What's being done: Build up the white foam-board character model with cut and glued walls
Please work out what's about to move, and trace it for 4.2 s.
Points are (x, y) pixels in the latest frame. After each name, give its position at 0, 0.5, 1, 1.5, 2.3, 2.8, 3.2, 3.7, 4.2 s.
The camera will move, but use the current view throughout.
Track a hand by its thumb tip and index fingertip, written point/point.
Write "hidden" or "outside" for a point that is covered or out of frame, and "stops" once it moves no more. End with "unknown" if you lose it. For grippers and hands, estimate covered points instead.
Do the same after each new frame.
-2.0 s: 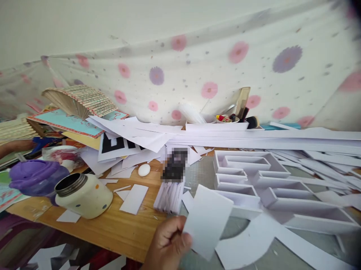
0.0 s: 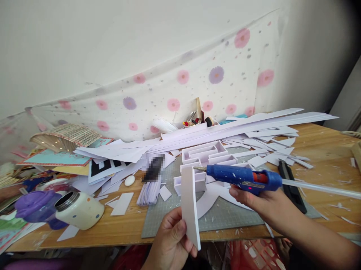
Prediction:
curved white foam-board wall piece: (190, 207) (189, 204) (188, 202) (187, 200) (183, 196) (181, 193) (181, 193) (178, 190) (178, 190)
blue hot glue gun: (246, 178) (244, 181) (243, 186) (239, 192) (233, 200) (232, 204) (229, 203) (228, 206) (223, 210)
left hand: (184, 222)/(191, 226) (183, 220)/(190, 221) (184, 217)/(191, 216) (181, 215)/(189, 214) (179, 212)/(186, 211) (178, 212)/(185, 210) (178, 210)/(184, 209) (175, 210)/(180, 209) (174, 208)/(179, 208)
right hand: (231, 188)/(233, 192) (230, 191)/(236, 198) (230, 196)/(230, 197) (231, 202)/(228, 201) (230, 209)/(239, 217) (228, 215)/(240, 220) (228, 211)/(239, 220) (227, 214)/(237, 220) (225, 215)/(238, 225)

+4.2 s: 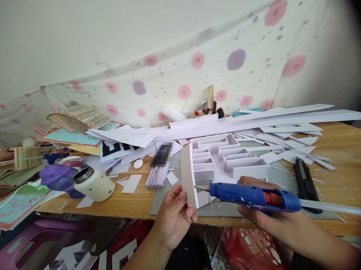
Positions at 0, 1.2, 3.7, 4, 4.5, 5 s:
curved white foam-board wall piece: (189, 175) (183, 170) (171, 174) (189, 181) (201, 183) (201, 186)
blue hot glue gun: (256, 197) (256, 201) (355, 153) stops
left hand: (186, 192)/(190, 192) (182, 188)/(184, 186) (165, 190)/(165, 187) (174, 191)/(176, 193) (186, 187)/(188, 186) (184, 189)/(188, 188)
right hand: (239, 203)/(252, 214) (239, 208)/(255, 219) (342, 186)/(335, 181) (239, 176)/(227, 165) (220, 169)/(217, 172) (218, 171)/(216, 173)

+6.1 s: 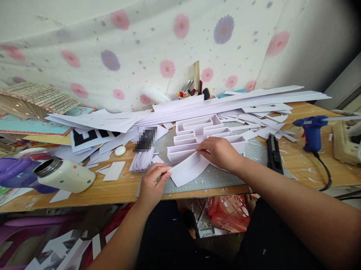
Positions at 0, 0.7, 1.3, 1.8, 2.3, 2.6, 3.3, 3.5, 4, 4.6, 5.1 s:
left hand: (169, 172)/(173, 170) (172, 175)/(178, 170) (170, 178)/(180, 175) (168, 181)/(179, 175) (169, 173)/(170, 179) (170, 174)/(171, 178) (166, 173)/(171, 178) (166, 171)/(170, 177) (172, 173)/(171, 175) (180, 158)/(182, 160) (174, 172)/(172, 175)
right hand: (202, 150)/(198, 152) (202, 152)/(200, 156) (206, 155)/(197, 155) (191, 168)/(190, 171) (191, 166)/(192, 171) (186, 164)/(189, 168) (187, 162)/(187, 165) (187, 162)/(190, 167) (185, 161)/(190, 166) (189, 165)/(189, 165) (188, 164)/(191, 165)

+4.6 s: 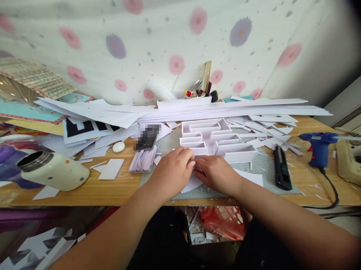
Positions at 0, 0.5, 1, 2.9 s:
curved white foam-board wall piece: (194, 164) (188, 169) (193, 162) (202, 155)
left hand: (189, 162)/(191, 164) (180, 176)/(177, 179) (186, 171)/(191, 167) (193, 165)/(200, 158)

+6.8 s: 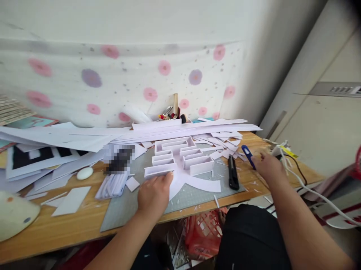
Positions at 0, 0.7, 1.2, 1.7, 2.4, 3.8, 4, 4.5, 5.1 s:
curved white foam-board wall piece: (171, 174) (172, 172) (171, 172) (171, 172) (171, 172) (172, 173) (172, 174) (173, 174) (165, 192)
blue hot glue gun: (248, 155) (235, 155) (245, 151) (253, 148) (255, 151) stops
left hand: (164, 182)/(170, 176) (163, 181)/(170, 175) (162, 181)/(169, 174) (161, 182)/(170, 175) (159, 182)/(170, 174) (167, 180)/(170, 176) (167, 180)/(170, 176) (167, 184)/(172, 176) (150, 198)/(149, 178)
right hand: (251, 158)/(255, 157) (229, 157)/(229, 155) unknown

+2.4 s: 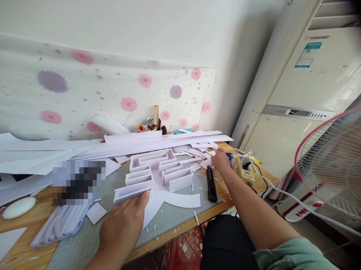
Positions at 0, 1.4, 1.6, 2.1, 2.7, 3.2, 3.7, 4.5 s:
curved white foam-board wall piece: (148, 192) (149, 193) (150, 194) (150, 194) (139, 219) (139, 216) (140, 214) (126, 220)
left hand: (133, 207)/(147, 194) (143, 202)/(147, 197) (143, 203)/(147, 197) (142, 208)/(149, 197) (119, 231)/(120, 204) (112, 234)/(124, 224) (110, 236)/(126, 226) (114, 229)/(115, 235)
right hand: (210, 154)/(212, 150) (156, 192)/(154, 187) (156, 192)/(157, 190) (158, 194)/(160, 194) (160, 195)/(163, 195) (156, 191)/(163, 196) (157, 191)/(163, 198) (126, 218)/(130, 218)

